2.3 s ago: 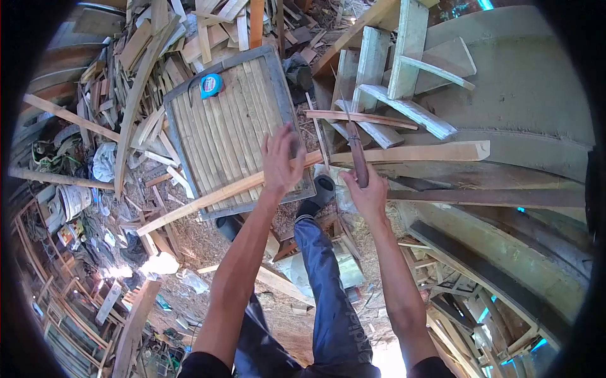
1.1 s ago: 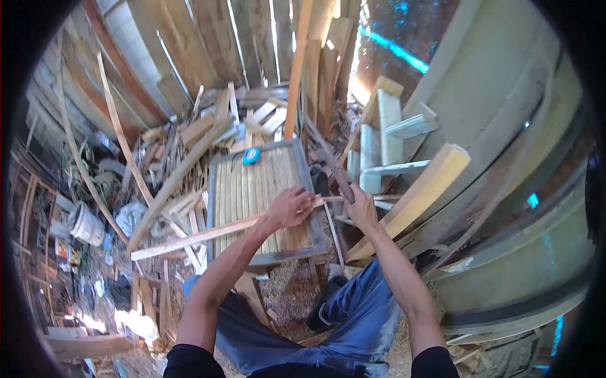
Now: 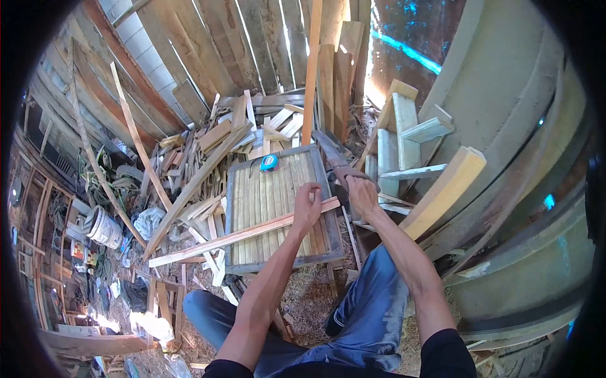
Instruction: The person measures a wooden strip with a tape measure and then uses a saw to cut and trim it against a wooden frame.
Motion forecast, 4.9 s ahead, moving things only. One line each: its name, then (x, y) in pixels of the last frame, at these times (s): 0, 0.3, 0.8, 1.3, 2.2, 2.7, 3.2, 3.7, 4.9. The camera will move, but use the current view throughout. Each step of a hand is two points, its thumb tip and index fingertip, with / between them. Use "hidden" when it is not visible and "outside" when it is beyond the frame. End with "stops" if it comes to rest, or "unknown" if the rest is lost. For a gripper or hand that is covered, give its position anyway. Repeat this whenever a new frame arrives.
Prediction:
hand saw with brown handle: (336, 161) (330, 117) (360, 100) (373, 143) (386, 181) (378, 244) (362, 260) (355, 244) (355, 246)
long wooden strip: (246, 233) (239, 242) (224, 256) (248, 234) (270, 201) stops
short wooden strip: (383, 197) (378, 197) (362, 198) (349, 214) (332, 205) (292, 230) stops
left hand: (319, 193)/(319, 187) (319, 203)/(319, 192) (294, 214)/(292, 198) (299, 212)/(306, 202) (339, 217)/(344, 196) (331, 230)/(333, 211) (333, 195)/(314, 182) (332, 197)/(314, 181) (330, 196)/(317, 188)
right hand: (350, 186)/(351, 183) (343, 159)/(354, 148) (354, 149)/(375, 150) (363, 169)/(375, 176) (384, 207)/(385, 216) (388, 274)/(379, 282) (367, 289)/(364, 296) (358, 273)/(356, 281) (359, 281)/(360, 279)

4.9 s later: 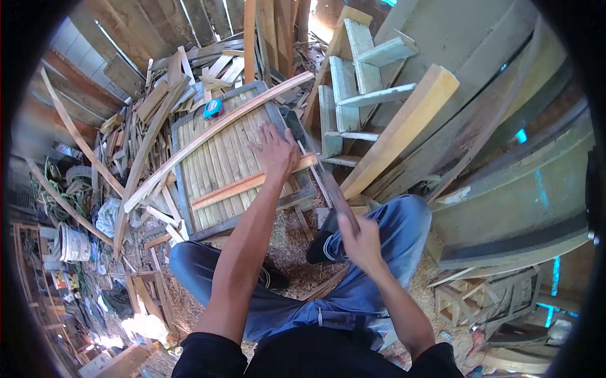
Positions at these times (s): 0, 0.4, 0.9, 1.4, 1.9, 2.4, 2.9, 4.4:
hand saw with brown handle: (328, 180) (332, 184) (335, 179) (329, 83) (270, 76) (278, 63) (303, 53) (318, 104)
long wooden strip: (214, 129) (214, 129) (214, 129) (214, 129) (214, 129) (214, 129) (175, 141) (197, 171)
short wooden strip: (254, 181) (253, 180) (254, 184) (249, 184) (242, 150) (242, 131) (254, 99) (266, 143)
left hand: (286, 130)/(270, 124) (286, 131)/(269, 125) (284, 129)/(269, 124) (305, 160)/(301, 145) (267, 120)/(267, 119) (259, 135)/(256, 110) (218, 127)/(216, 114) (266, 152)/(263, 138)
right hand: (341, 220)/(340, 218) (348, 224)/(349, 230) (356, 213)/(353, 231) (328, 125)/(336, 121) (283, 117)/(295, 104) (279, 94)/(284, 83) (303, 70)/(305, 63) (321, 120)/(328, 118)

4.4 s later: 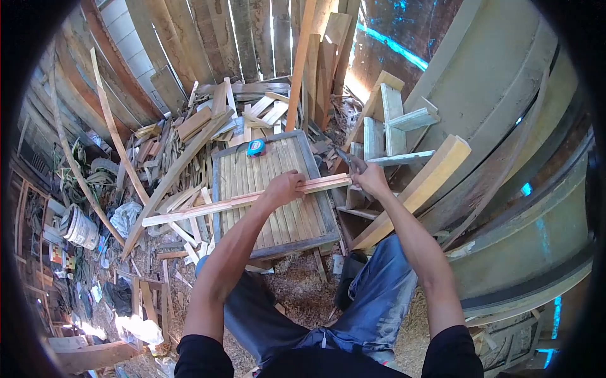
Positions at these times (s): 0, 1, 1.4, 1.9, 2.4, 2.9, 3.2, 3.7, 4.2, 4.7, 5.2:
hand saw with brown handle: (351, 161) (350, 157) (350, 158) (350, 158) (347, 159) (348, 159) (347, 159) (349, 125) (287, 76) (245, 145) (260, 173)
long wooden strip: (246, 200) (247, 198) (240, 200) (242, 199) (241, 200) (238, 201) (239, 201) (217, 142) (173, 42) (266, 179) (250, 197)
short wooden strip: (303, 188) (305, 180) (288, 184) (293, 184) (293, 183) (294, 183) (296, 182) (273, 110) (114, 2) (173, 192) (184, 216)
left hand: (302, 196)/(301, 184) (271, 195)/(273, 184) (237, 205)/(238, 192) (243, 202)/(243, 192) (248, 199)/(247, 189) (249, 199)/(249, 190) (251, 200)/(251, 193) (214, 152)/(216, 133) (181, 54)/(168, 49) (229, 182)/(220, 177) (230, 202)/(227, 201)
right hand: (353, 175)/(358, 174) (347, 171)/(354, 169) (347, 169)/(354, 168) (345, 169)/(355, 163) (346, 168)/(357, 165) (347, 169)/(357, 165) (346, 170)/(354, 165) (341, 141)/(347, 140) (255, 108)/(275, 91) (264, 197)/(270, 177) (282, 198)/(281, 190)

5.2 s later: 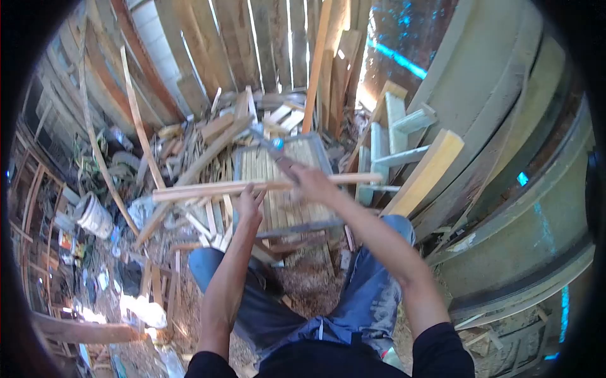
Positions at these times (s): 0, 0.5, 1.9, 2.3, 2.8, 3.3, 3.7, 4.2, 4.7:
hand saw with brown handle: (278, 158) (305, 166) (306, 168) (303, 169) stops
long wooden strip: (268, 185) (300, 193) (305, 195) (306, 194) (307, 194) (308, 193) (311, 194) (309, 194) (303, 194)
short wooden strip: (208, 194) (254, 203) (263, 208) stops
left hand: (250, 184)/(247, 185) (292, 192)/(291, 194) (212, 221)/(208, 226) (210, 219)/(209, 223) (209, 223)/(206, 228) (210, 218)/(211, 221) (210, 219)/(209, 220) (210, 217)/(210, 219) (211, 215)/(211, 215)
right hand: (297, 181)/(296, 174) (316, 193)/(319, 180) (318, 192)/(321, 183) (314, 193)/(317, 186) (315, 196)/(317, 187) (317, 194)/(320, 188) (318, 195)/(320, 189) (315, 195)/(319, 189) (312, 194)/(316, 187)

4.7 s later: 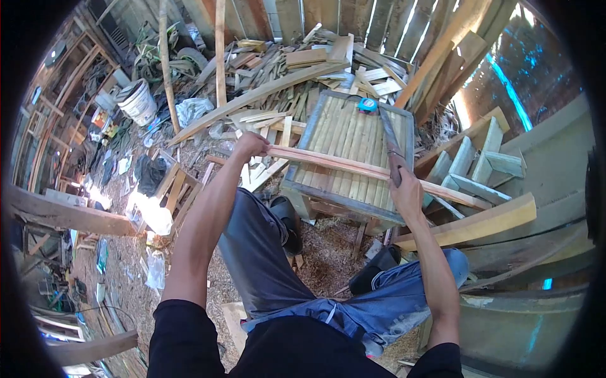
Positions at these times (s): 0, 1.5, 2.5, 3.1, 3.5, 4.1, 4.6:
hand saw with brown handle: (392, 147) (415, 151) (387, 134) (431, 126) (472, 158) (484, 165) (442, 165)
long wooden strip: (381, 173) (396, 177) (341, 160) (340, 151) (366, 149) (369, 154) (380, 156)
short wooden strip: (329, 162) (339, 168) (274, 157) (275, 160) (310, 162) (310, 158) (322, 164)
left hand: (270, 146)/(268, 146) (362, 178)/(372, 169) (309, 166)/(314, 156) (326, 160)/(326, 148) (365, 159)/(365, 150) (341, 164)/(345, 153) (366, 163)/(371, 156)
right hand: (391, 179)/(398, 174) (420, 186)/(420, 183) (387, 161)/(393, 157) (433, 158)/(440, 160) (465, 185)/(468, 187) (476, 189)/(479, 194) (445, 193)/(445, 202)

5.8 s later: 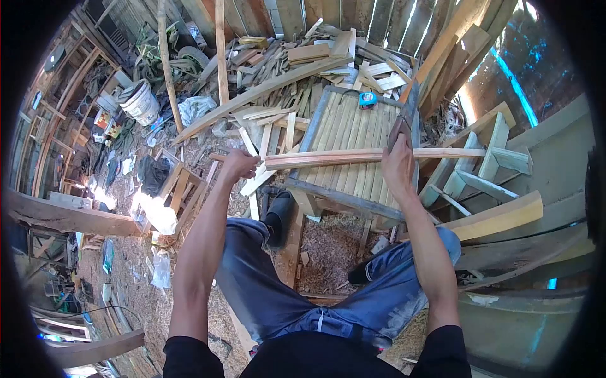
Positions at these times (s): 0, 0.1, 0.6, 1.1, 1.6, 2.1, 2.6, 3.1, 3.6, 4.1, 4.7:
hand saw with brown handle: (404, 120) (402, 124) (396, 127) (391, 130) (382, 129) (381, 128) (380, 126) (392, 128) (401, 133) stops
left hand: (259, 156)/(254, 164) (263, 155)/(256, 163) (275, 145)/(267, 155) (270, 148)/(264, 149) stops
right hand: (387, 147)/(397, 142) (385, 152)/(397, 142) (387, 155)/(396, 145) (382, 149)/(391, 147) (377, 150)/(384, 144) (377, 149)/(385, 145) (378, 152)/(386, 143) (392, 155)/(395, 147) (394, 150)/(402, 145) (392, 149)/(402, 140) (393, 152)/(403, 140)

